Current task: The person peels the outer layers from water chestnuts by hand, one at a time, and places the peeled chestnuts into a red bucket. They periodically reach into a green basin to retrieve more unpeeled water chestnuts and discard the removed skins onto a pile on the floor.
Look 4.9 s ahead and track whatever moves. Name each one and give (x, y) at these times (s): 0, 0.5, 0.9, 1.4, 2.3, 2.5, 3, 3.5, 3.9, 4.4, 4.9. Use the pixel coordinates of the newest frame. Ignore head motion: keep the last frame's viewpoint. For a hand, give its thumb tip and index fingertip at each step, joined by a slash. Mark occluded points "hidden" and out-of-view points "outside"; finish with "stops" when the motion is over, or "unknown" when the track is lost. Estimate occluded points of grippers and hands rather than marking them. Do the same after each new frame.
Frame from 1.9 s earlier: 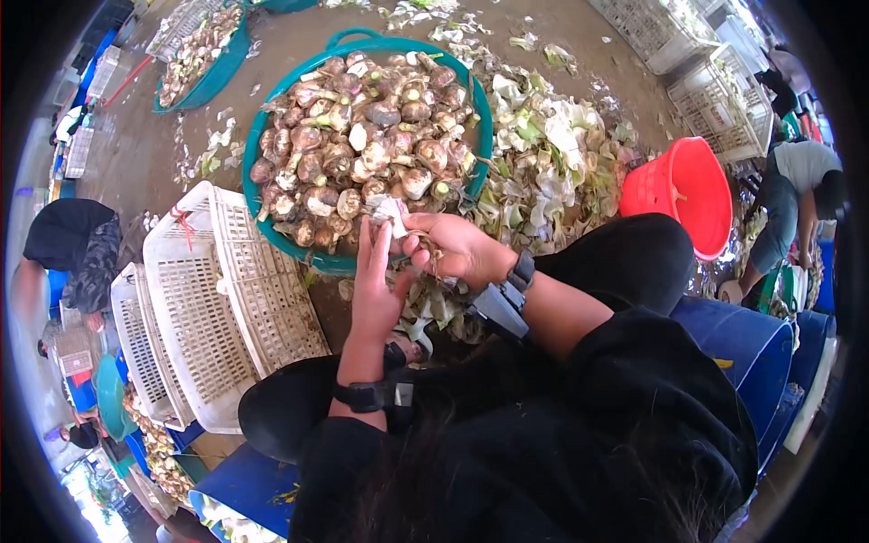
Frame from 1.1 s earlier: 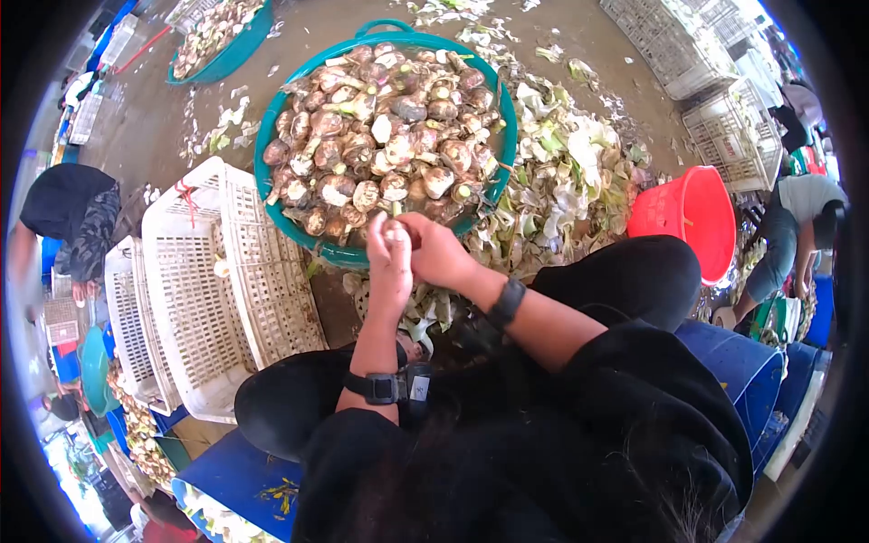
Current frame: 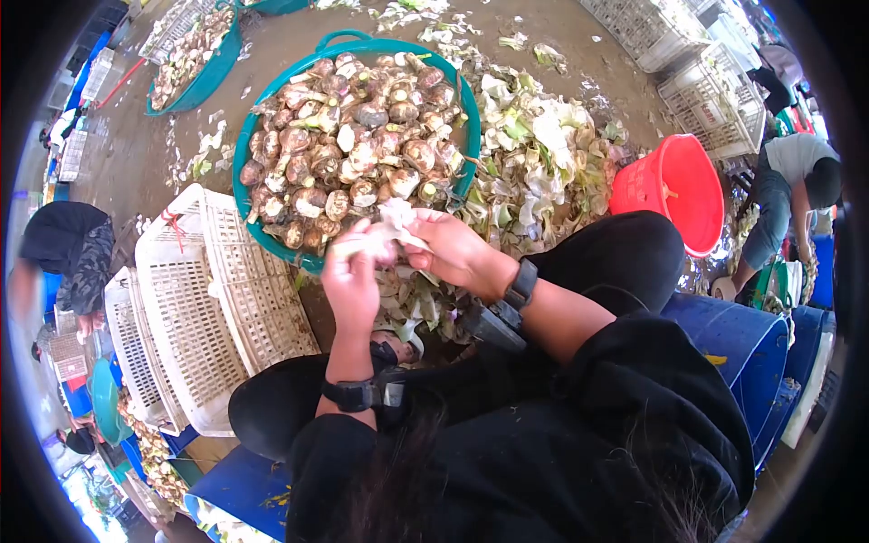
red plastic bucket: (669, 193) (669, 193) (669, 193) (669, 193) (688, 193) (674, 184) (631, 172) stops
small pinkish water chestnut: (379, 246) (371, 253) (345, 256) (348, 254) hidden hidden hidden hidden hidden hidden hidden
large green-stemmed water chestnut: hidden hidden hidden hidden hidden (404, 188) (361, 210) (361, 254) (376, 259) (384, 267) (409, 270)
left hand: (368, 244)/(365, 230) (346, 234)/(350, 238) (325, 245)/(334, 254) (332, 248)/(344, 247) (442, 203)/(436, 186) (426, 206)/(423, 193) (365, 239)/(360, 234) (343, 229)/(364, 232) (361, 235)/(372, 226) (371, 243)/(384, 226) (420, 292)/(412, 235)
right hand: (403, 217)/(396, 224) (371, 229)/(364, 216) (432, 294)/(445, 282) (392, 253)/(397, 250) (656, 152)/(651, 154) (647, 149)/(642, 147) (484, 173)/(459, 204) (386, 271)/(392, 248) (399, 254)/(413, 260) (405, 268)/(414, 268) (417, 233)/(423, 247)

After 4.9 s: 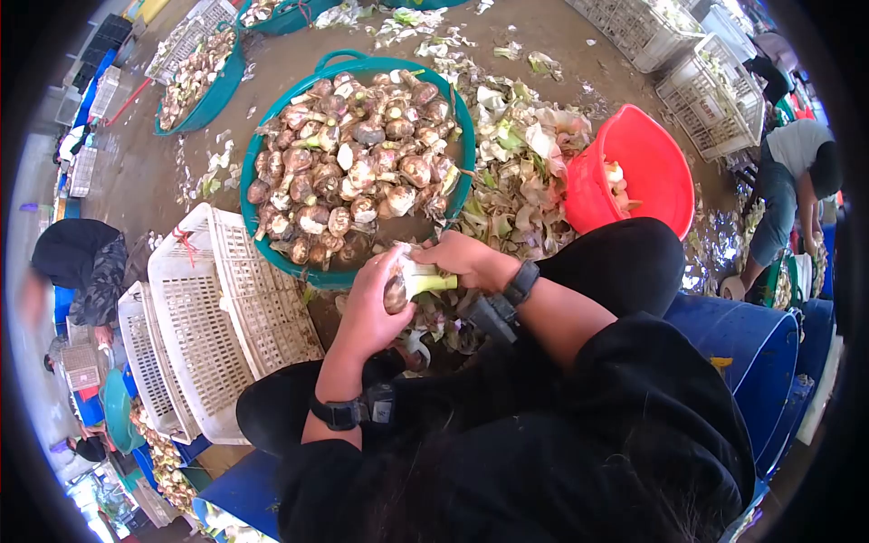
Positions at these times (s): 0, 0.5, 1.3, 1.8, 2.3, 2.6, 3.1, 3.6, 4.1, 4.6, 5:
large green-stemmed water chestnut: (402, 282) (319, 260) (340, 269) (383, 257) (348, 274) (316, 280) (306, 286) (197, 316) (197, 316) hidden hidden
small stemmed water chestnut: hidden (359, 175) (359, 175) (359, 175) (359, 175) (359, 175) (359, 175) (359, 172) (348, 266) (374, 267) (346, 254)
left hand: (414, 303)/(404, 249) (300, 264)/(317, 260) (354, 257)/(344, 248) (380, 277)/(378, 249) (323, 258)/(333, 261) (307, 272)/(320, 277) (297, 287)/(310, 289) (238, 313)/(253, 304) (336, 247)/(346, 259) (376, 271)/(377, 253) (334, 261)/(333, 242)
right hand: (411, 247)/(419, 259) (435, 317)/(436, 304) (380, 276)/(389, 275) (403, 237)/(397, 252) (363, 253)/(358, 245) (440, 299)/(440, 285) (376, 300)/(398, 290) (372, 184)/(389, 170) (373, 280)/(379, 278) (386, 256)/(390, 267) (401, 247)/(387, 252)

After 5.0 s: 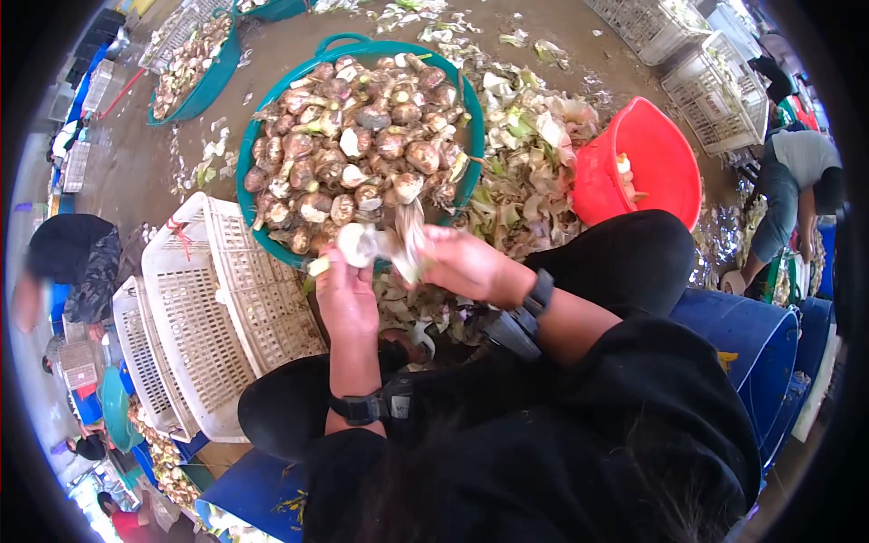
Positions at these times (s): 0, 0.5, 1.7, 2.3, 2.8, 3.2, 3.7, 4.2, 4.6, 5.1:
small stemmed water chestnut: (356, 244) (330, 264) (644, 195) hidden hidden hidden hidden hidden hidden hidden
brown and white stemmed water chestnut: (407, 186) (407, 186) (377, 207) (379, 262) (391, 258) (346, 264) (209, 330) hidden hidden hidden
large round water chestnut: hidden hidden hidden (395, 193) (395, 193) (395, 193) (395, 193) (388, 187) (335, 242) (368, 252)
left hand: (342, 252)/(340, 232) (304, 259)/(323, 251) (357, 235)/(347, 228) (364, 243)/(375, 236) (398, 273)/(401, 241) (319, 254)/(327, 255) (231, 329)/(243, 313) (328, 244)/(332, 242) (358, 228)/(333, 215) (359, 242)/(360, 224)
right hand: (416, 237)/(400, 242) (353, 280)/(356, 258) (386, 216)/(381, 199) (389, 259)/(397, 267) (400, 249)/(402, 259) (434, 298)/(433, 284) (395, 239)/(384, 211) (391, 202)/(388, 182) (374, 262)/(357, 233) (386, 242)/(394, 258)

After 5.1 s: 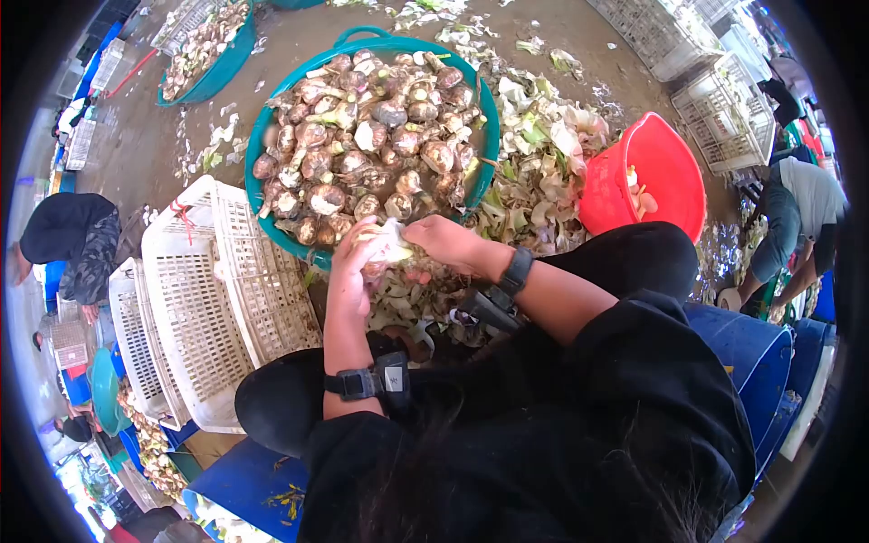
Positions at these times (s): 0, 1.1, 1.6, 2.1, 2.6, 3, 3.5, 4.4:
large round water chestnut: (382, 246) (382, 242) (333, 262) (331, 261) (228, 330) hidden hidden hidden
long-stemmed water chestnut: hidden (404, 184) (404, 184) (404, 184) (387, 174) (362, 254) (371, 253) (399, 233)
left hand: (373, 236)/(374, 218) (344, 242)/(348, 239) (301, 255)/(312, 251) (311, 267)/(320, 255) (306, 240)/(329, 241) (356, 226)/(362, 226) (364, 232)/(374, 219) (389, 246)/(391, 230)
right hand: (399, 237)/(406, 254) (434, 253)/(418, 254) (469, 188)/(450, 208) (410, 246)/(427, 259) (398, 185)/(404, 193) (389, 260)/(398, 257) (391, 256)/(397, 266) (417, 224)/(408, 225)

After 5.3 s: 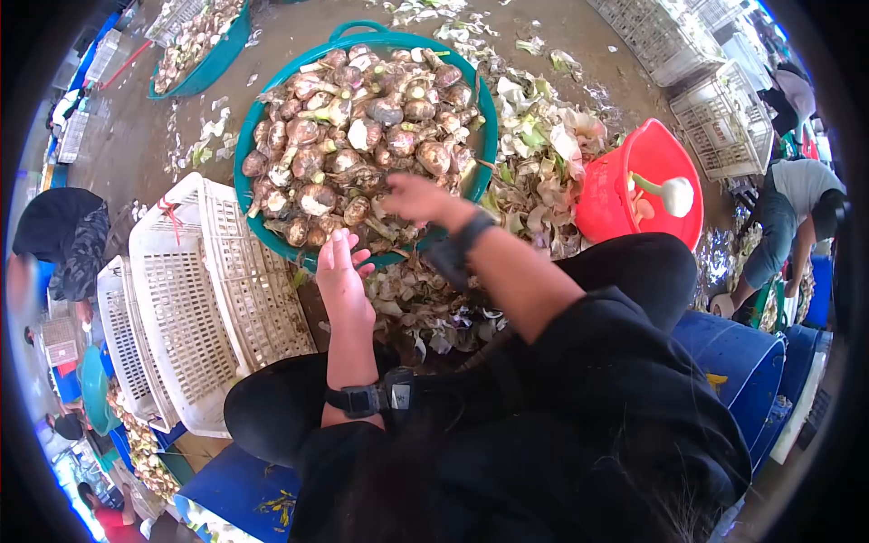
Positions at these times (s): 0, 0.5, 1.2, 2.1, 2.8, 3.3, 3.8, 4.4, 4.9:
round brown water chestnut: hidden (338, 246) (372, 265) (328, 266) hidden hidden hidden hidden hidden
pale stemmed water chestnut: hidden hidden (411, 208) (411, 208) (388, 229) (385, 268) (391, 259) (325, 261) (261, 300)
left hand: (334, 232)/(343, 229) (360, 231)/(331, 220) (372, 245)/(365, 219) (294, 254)/(319, 249) (341, 233)/(342, 227) (380, 238)/(390, 245) (397, 266)/(392, 229) (302, 261)/(321, 257) (245, 314)/(259, 297)
right hand: (386, 196)/(390, 175) (366, 250)/(349, 216) (381, 250)/(382, 251) (422, 268)/(423, 245) (388, 212)/(390, 206) (407, 265)/(417, 267) (403, 231)/(404, 243) (459, 225)/(447, 224) (377, 265)/(389, 263)

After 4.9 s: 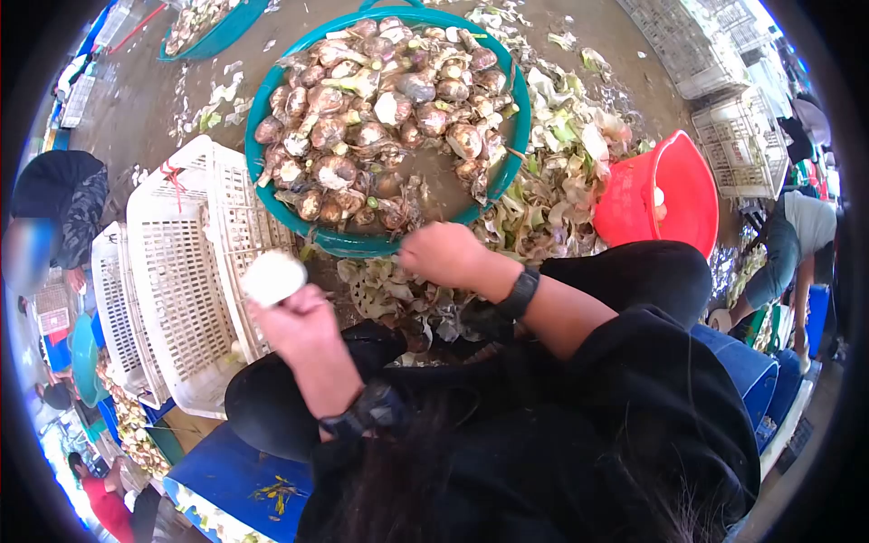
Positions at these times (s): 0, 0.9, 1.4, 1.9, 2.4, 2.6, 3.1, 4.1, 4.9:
pale stemmed water chestnut: (273, 278) (229, 362) hidden hidden hidden hidden hidden hidden hidden
green-stemmed water chestnut: hidden (389, 242) (396, 234) (420, 236) (340, 240) (379, 240) (319, 259) hidden hidden
left hand: (253, 293)/(271, 275) (378, 212)/(377, 209) (386, 215)/(386, 205) (424, 253)/(429, 228) (316, 232)/(342, 226) (335, 224)/(356, 228) (281, 264)/(307, 272) (344, 215)/(351, 214) (356, 208)/(372, 201)
right hand: (402, 248)/(414, 247) (410, 249)/(419, 248) (416, 233)/(422, 246) (434, 216)/(424, 224) (491, 225)/(485, 218) (397, 259)/(388, 221) (412, 266)/(416, 260) (380, 208)/(398, 191) (431, 251)/(439, 251)

